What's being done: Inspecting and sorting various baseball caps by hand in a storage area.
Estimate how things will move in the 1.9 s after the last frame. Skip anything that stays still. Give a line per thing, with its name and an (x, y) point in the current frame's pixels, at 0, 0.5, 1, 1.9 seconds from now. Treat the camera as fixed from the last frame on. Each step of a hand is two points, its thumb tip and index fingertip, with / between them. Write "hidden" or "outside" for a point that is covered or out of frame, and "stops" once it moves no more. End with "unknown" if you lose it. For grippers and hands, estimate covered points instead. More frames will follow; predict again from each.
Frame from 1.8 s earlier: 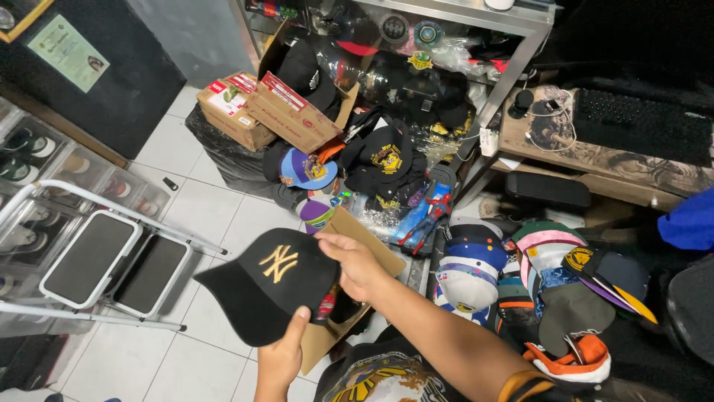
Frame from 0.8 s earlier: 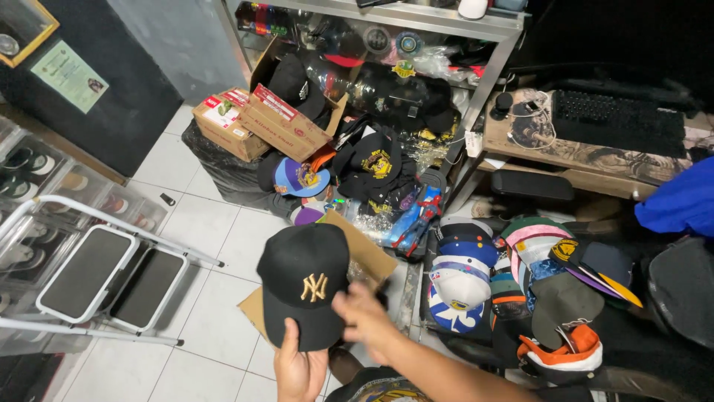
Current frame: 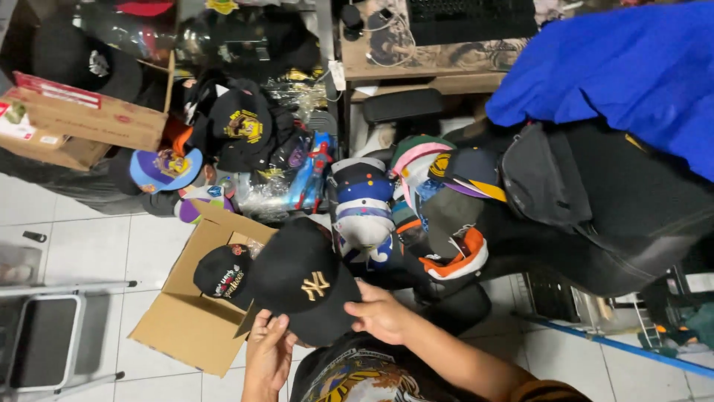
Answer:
black cap with gold NY logo and red side patch: (303, 281) (366, 271) (350, 288) (261, 310)
left hand: (281, 318)/(271, 310) (345, 281)/(316, 246) (305, 268)/(310, 291) (216, 311)/(230, 309)
right hand: (347, 307)/(335, 284) (401, 301)/(393, 271) (390, 308)/(379, 281) (297, 289)/(290, 283)

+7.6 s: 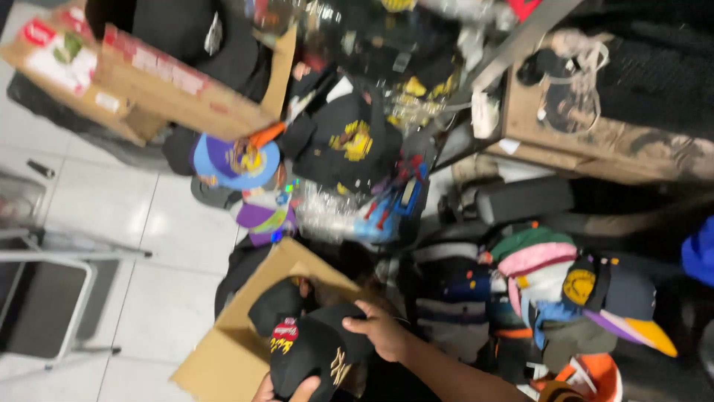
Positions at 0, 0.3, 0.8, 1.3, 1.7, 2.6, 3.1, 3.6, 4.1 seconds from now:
black cap with gold NY logo and red side patch: (318, 351) (298, 389) outside outside outside (288, 331) (273, 375) (264, 381) outside
right hand: (348, 321)/(345, 305) (331, 355)/(325, 348) (318, 368)/(317, 358) (316, 377)/(316, 363) (304, 376)/(310, 333) outside outside/(285, 380) outside outside

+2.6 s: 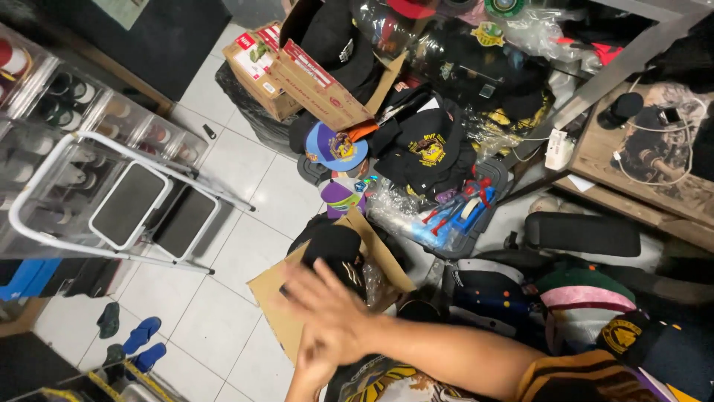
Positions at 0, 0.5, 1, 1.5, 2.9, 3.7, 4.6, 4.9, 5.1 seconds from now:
black cap with gold NY logo and red side patch: (332, 259) (315, 276) (309, 278) (300, 307) (308, 327) (424, 333) (499, 369) outside outside
left hand: (345, 339)/(338, 320) (334, 318)/(338, 307) (325, 339)/(330, 320) (300, 347)/(309, 322) (248, 322)/(251, 301) (385, 316)/(387, 312) (340, 384)/(334, 363) outside/(412, 385) outside
right hand: (306, 339)/(280, 285) (337, 291)/(326, 246) (317, 396)/(291, 312) (309, 358)/(303, 275) (350, 333)/(352, 298) (460, 369)/(464, 341) outside/(531, 400) outside outside

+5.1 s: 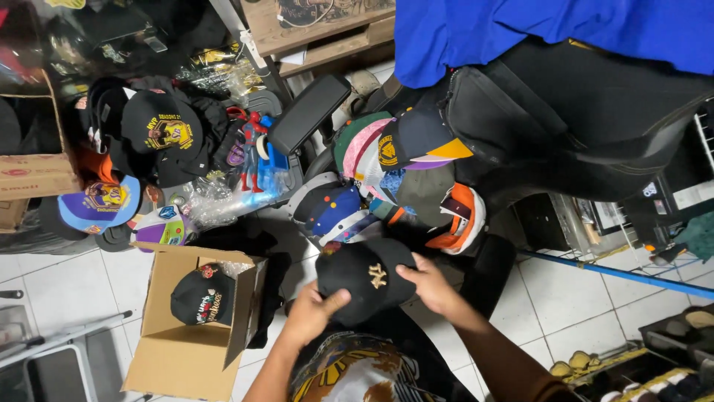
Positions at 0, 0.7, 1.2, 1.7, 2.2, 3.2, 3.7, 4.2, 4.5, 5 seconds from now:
black cap with gold NY logo and red side patch: (366, 278) (272, 304) (312, 272) (330, 189) (338, 184) hidden hidden hidden hidden hidden
black cap with orange and white stripes: (459, 220) (460, 214) (398, 247) (414, 254) (382, 228) (332, 196) (336, 194) (348, 199) stops
black cap with rose and Yankees script: (203, 296) (203, 296) (203, 296) (203, 296) (203, 296) (203, 296) (203, 296) (203, 296) (215, 292) (225, 287)
left hand: (341, 297)/(342, 286) (265, 317)/(266, 314) (305, 281)/(300, 265) (334, 222)/(340, 202) (355, 226)/(357, 200) (314, 220)/(335, 221) (353, 234)/(333, 227) (220, 322)/(222, 320) (226, 306)/(241, 305) (241, 306)/(247, 300)
right hand: (403, 267)/(394, 256) (467, 223)/(470, 225) (413, 258)/(411, 258) (426, 267)/(429, 272) (399, 228)/(395, 227) (336, 188)/(317, 173) (346, 214)/(327, 190) (342, 234)/(328, 207) (349, 272)/(336, 252) (395, 310)/(386, 284)

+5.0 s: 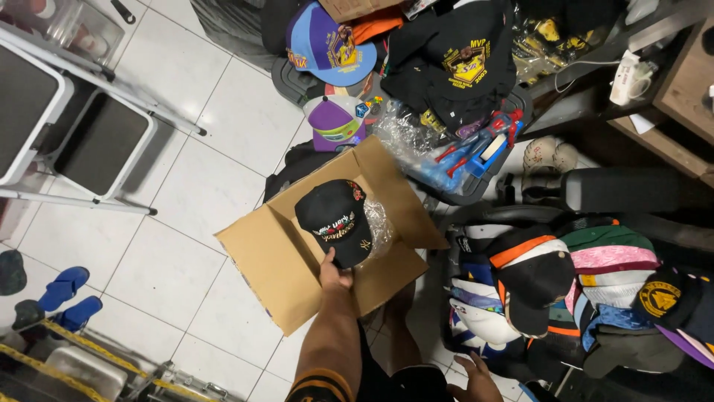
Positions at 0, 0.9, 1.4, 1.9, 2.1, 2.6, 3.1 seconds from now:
black cap with rose and Yankees script: (335, 221) (368, 296) (417, 348) (540, 352) (631, 335) (472, 378) (449, 324)
black cap with gold NY logo: hidden hidden hidden (435, 360) (397, 342) hidden hidden
left hand: (330, 249)/(335, 247) (345, 335)/(368, 306) outside/(429, 346) outside/(416, 347) outside/(372, 342) outside/(433, 379) (434, 378)/(458, 349)
right hand: (450, 393)/(457, 360) (395, 384)/(375, 354) outside outside/(582, 399) (713, 393)/outside outside outside/(521, 382)

